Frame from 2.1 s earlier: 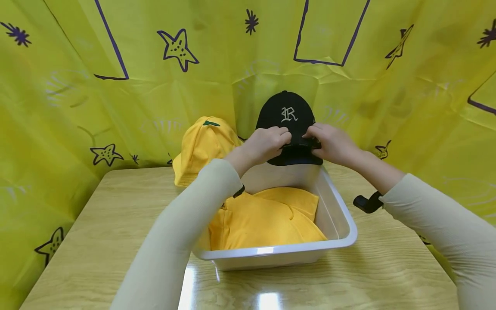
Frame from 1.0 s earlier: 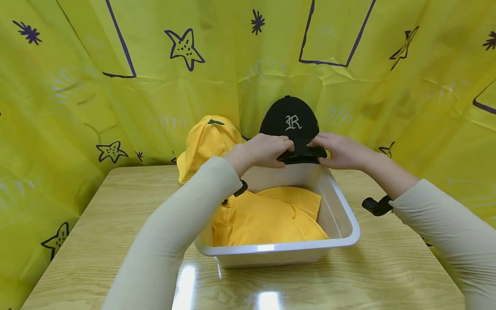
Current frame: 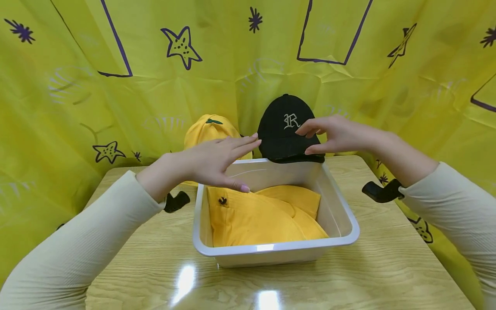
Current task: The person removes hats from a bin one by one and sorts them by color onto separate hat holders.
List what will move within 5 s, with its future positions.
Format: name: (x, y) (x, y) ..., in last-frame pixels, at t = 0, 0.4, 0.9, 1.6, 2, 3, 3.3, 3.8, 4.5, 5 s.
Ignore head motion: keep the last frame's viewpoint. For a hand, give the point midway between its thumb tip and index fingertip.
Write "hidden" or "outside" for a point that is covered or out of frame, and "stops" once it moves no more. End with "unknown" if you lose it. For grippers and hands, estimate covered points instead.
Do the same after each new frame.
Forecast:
yellow bucket hat with green sprout: (260, 219) (260, 219) (260, 219) (260, 219) (259, 222) (256, 224) (256, 223) (253, 218) (244, 198) (254, 161)
left hand: (259, 165) (233, 194) (210, 212) (213, 225) unknown
right hand: (306, 145) (283, 147) (250, 161) (223, 200) (221, 208) (230, 213) (232, 208) (242, 193) (265, 156) (292, 123)

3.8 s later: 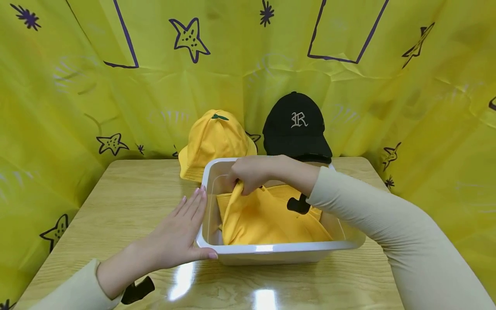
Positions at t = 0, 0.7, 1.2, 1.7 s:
yellow bucket hat with green sprout: (258, 218) (251, 197) (262, 159) hidden
right hand: (246, 191) (273, 155) (302, 122) unknown

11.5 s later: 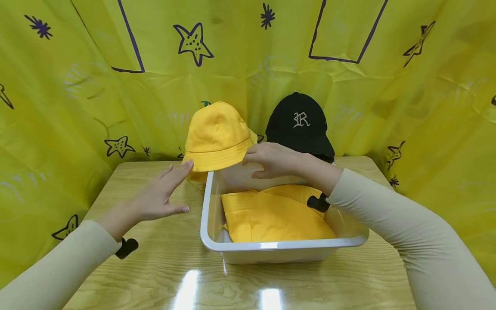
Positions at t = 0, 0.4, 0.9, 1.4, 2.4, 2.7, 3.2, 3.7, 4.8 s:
yellow bucket hat with green sprout: (271, 219) (271, 219) (271, 219) (269, 224) (272, 223) (274, 221) (274, 216) (276, 205) (276, 172)
left hand: (196, 186) (213, 210) (226, 221) (226, 222) (224, 220) (224, 221) (224, 222) (224, 222) (221, 219)
right hand: (252, 172) (247, 181) (235, 212) (235, 230) (252, 220) (257, 214) (260, 200) (270, 176) (310, 145)

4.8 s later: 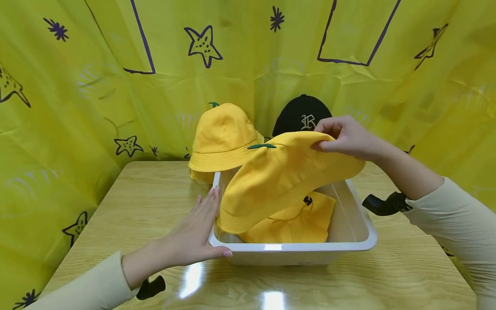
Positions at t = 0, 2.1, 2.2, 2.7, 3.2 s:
yellow bucket hat with green sprout: (283, 173) (262, 148) (261, 143) (255, 128) (253, 116)
left hand: (228, 219) (230, 121) (227, 116) (218, 106) (210, 104)

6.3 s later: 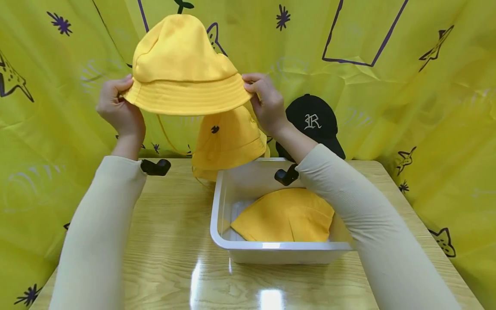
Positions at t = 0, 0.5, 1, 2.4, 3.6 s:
yellow bucket hat with green sprout: (184, 68) (214, 81) (222, 113) (227, 136) (228, 137)
left hand: (133, 77) (176, 92) (188, 125) (196, 153) (208, 185)
right hand: (249, 88) (264, 98) (271, 120) (269, 143) (267, 163)

